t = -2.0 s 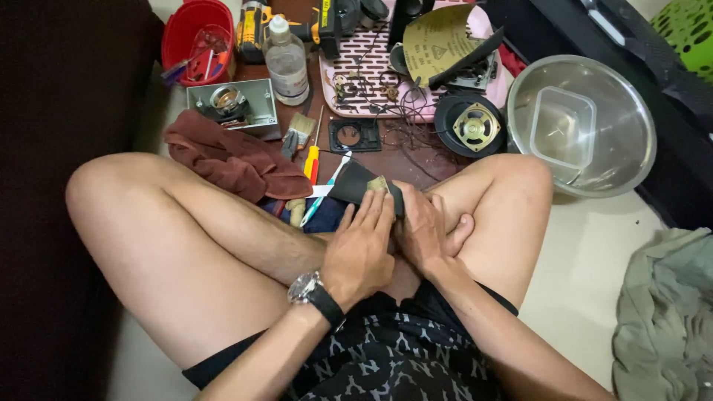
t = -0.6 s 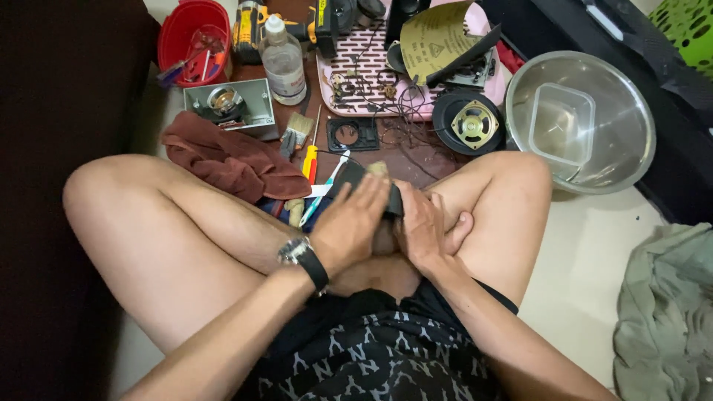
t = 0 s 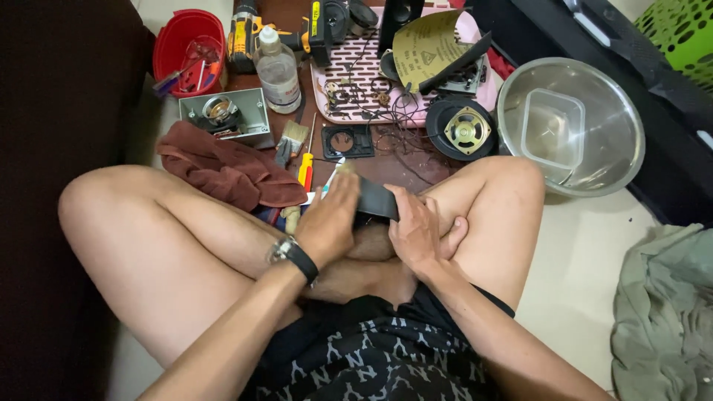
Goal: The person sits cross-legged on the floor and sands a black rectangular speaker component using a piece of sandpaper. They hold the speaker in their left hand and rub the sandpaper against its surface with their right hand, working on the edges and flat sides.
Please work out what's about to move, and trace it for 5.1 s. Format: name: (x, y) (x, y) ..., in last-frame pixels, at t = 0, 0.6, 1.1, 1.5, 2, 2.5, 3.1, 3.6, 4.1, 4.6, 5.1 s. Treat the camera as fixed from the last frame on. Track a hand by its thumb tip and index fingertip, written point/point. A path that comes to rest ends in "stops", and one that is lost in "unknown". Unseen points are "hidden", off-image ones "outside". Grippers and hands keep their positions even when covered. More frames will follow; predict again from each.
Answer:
small piece of sandpaper: (346, 173) (347, 173) (367, 180) (361, 177) (351, 178) (341, 195) (341, 190) (333, 176) (337, 174) (344, 178) (344, 175)
left hand: (344, 230)/(354, 176) (337, 226)/(354, 176) (358, 236)/(378, 186) (351, 237)/(371, 184) (345, 194)/(356, 182) (347, 186)/(347, 168) (354, 184)/(341, 164) (341, 166)/(327, 175) (344, 171)/(338, 175) (360, 173)/(345, 180) (361, 173)/(345, 180)
right hand: (394, 217)/(384, 187) (396, 215)/(388, 186) (394, 213)/(385, 181) (396, 218)/(386, 183) (398, 215)/(389, 184) (383, 234)/(382, 190) (367, 203)/(377, 179) stops

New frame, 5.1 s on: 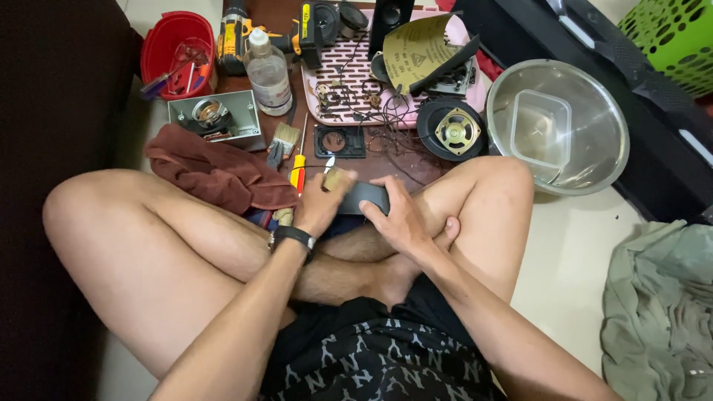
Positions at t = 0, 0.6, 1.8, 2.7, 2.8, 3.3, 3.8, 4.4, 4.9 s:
small piece of sandpaper: (336, 179) (337, 181) (335, 181) (328, 179) stops
left hand: (353, 177)/(337, 184) (358, 180)/(337, 184) (355, 181)/(336, 185) (339, 174)/(332, 185) (337, 172)/(332, 183) (335, 172)/(330, 183) (337, 172)/(331, 184) (335, 171)/(328, 176) (339, 176)/(330, 182)

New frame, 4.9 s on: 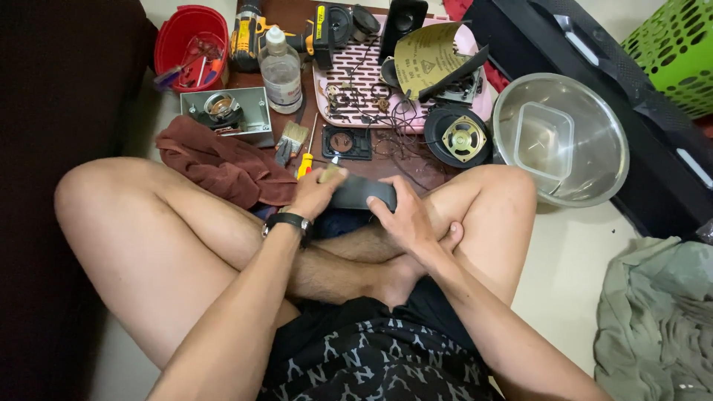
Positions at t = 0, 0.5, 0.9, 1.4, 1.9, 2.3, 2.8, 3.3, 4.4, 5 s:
black rectangular speaker casing: (362, 194) (369, 195) (364, 193) (363, 193) (374, 194) (374, 190) (377, 193) (367, 191) (363, 189) (361, 188)
small piece of sandpaper: (331, 174) (340, 182) (333, 184) (334, 185) (353, 187) (353, 182) (350, 190) (338, 180) (328, 183) (322, 192)
left hand: (346, 175)/(336, 180) (360, 187)/(312, 155) (351, 188)/(333, 189) (335, 188)/(344, 179) (370, 204)/(369, 188) (369, 195)/(360, 181) (396, 221)/(375, 185) (376, 194)/(349, 173) (375, 182)/(342, 172) (358, 196)/(331, 189)
right hand: (370, 202)/(381, 185) (368, 203)/(378, 184) (369, 203)/(378, 184) (367, 202)/(378, 183) (365, 216)/(380, 183) (393, 211)/(384, 184) (393, 212)/(381, 184) (392, 216)/(382, 188) (387, 211)/(379, 186) (387, 203)/(379, 174)

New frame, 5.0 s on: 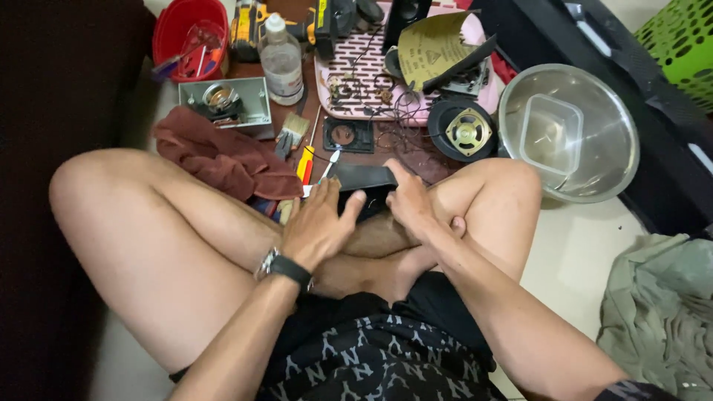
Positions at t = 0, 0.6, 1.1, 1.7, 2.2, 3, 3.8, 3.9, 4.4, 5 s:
black rectangular speaker casing: (363, 184) (362, 185) (362, 184) (361, 184) (356, 178) (368, 179) (352, 177) stops
small piece of sandpaper: (324, 187) (320, 186) (325, 191) (322, 186) (356, 185) (335, 172) (352, 183) (355, 178) (346, 183) (350, 183)
left hand: (360, 191)/(333, 185) (353, 185)/(329, 182) (356, 196)/(329, 189) (364, 191)/(336, 183) (404, 193)/(379, 178) (373, 174)/(347, 166) (403, 203)/(375, 177) (403, 192)/(379, 171) (397, 206)/(370, 178) (402, 196)/(374, 176)
right hand: (390, 198)/(381, 170) (389, 196)/(379, 172) (392, 193)/(382, 169) (388, 200)/(380, 175) (389, 191)/(380, 176) (393, 200)/(386, 179) (386, 182)/(379, 175) (390, 185)/(385, 160) (392, 195)/(382, 175) (388, 188)/(381, 181)

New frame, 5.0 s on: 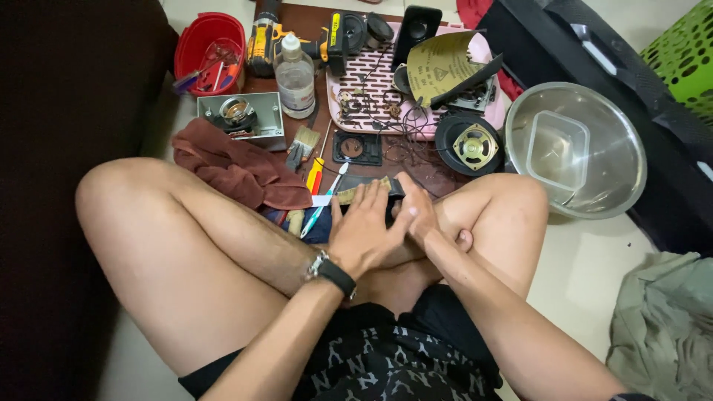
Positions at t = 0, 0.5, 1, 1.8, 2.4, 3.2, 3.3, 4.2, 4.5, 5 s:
small piece of sandpaper: (360, 192) (359, 195) (349, 199) (366, 200) (337, 197) (335, 195) (337, 203) (340, 189) (344, 197) (336, 193)
left hand: (411, 205)/(383, 186) (406, 218)/(380, 191) (399, 212)/(370, 192) (416, 226)/(386, 195) (378, 209)/(344, 192) (372, 186)/(339, 190) (387, 196)/(348, 196) (378, 182)/(350, 185) (389, 194)/(356, 193) (375, 181)/(349, 187)

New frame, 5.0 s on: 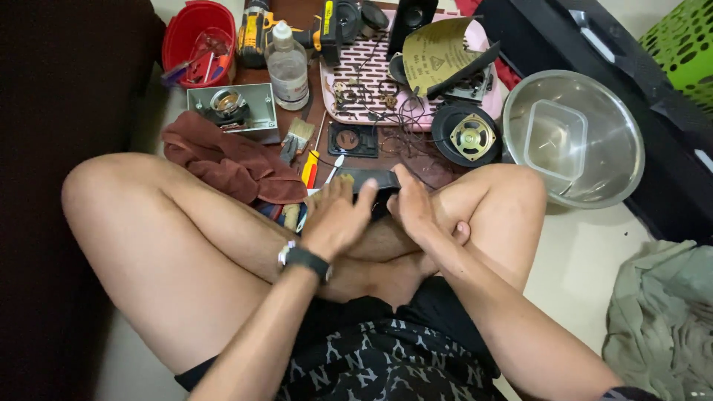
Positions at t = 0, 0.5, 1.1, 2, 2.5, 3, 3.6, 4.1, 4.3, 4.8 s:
black rectangular speaker casing: (369, 184) (370, 190) (353, 179) (374, 185) (381, 184) (380, 182) (382, 185) (380, 183) (384, 182) (388, 183)
small piece of sandpaper: (332, 187) (325, 189) (366, 179) (343, 173) (357, 177) (356, 175) (357, 176) (359, 176) (361, 174) (367, 174)
left hand: (371, 175)/(345, 181) (361, 176)/(334, 182) (416, 179)/(392, 177) (375, 181)/(350, 171) (398, 189)/(377, 171) (396, 180)/(375, 169) (402, 185)/(379, 171) (397, 181)/(376, 170) (400, 180)/(379, 169) (408, 182)/(390, 173)
right hand: (395, 199)/(388, 180) (397, 203)/(389, 185) (412, 183)/(398, 164) (396, 201)/(392, 182) (392, 197)/(388, 188) (389, 201)/(389, 181) (399, 192)/(390, 184) (389, 196)/(389, 181) (393, 183)/(392, 172) (397, 191)/(393, 169)

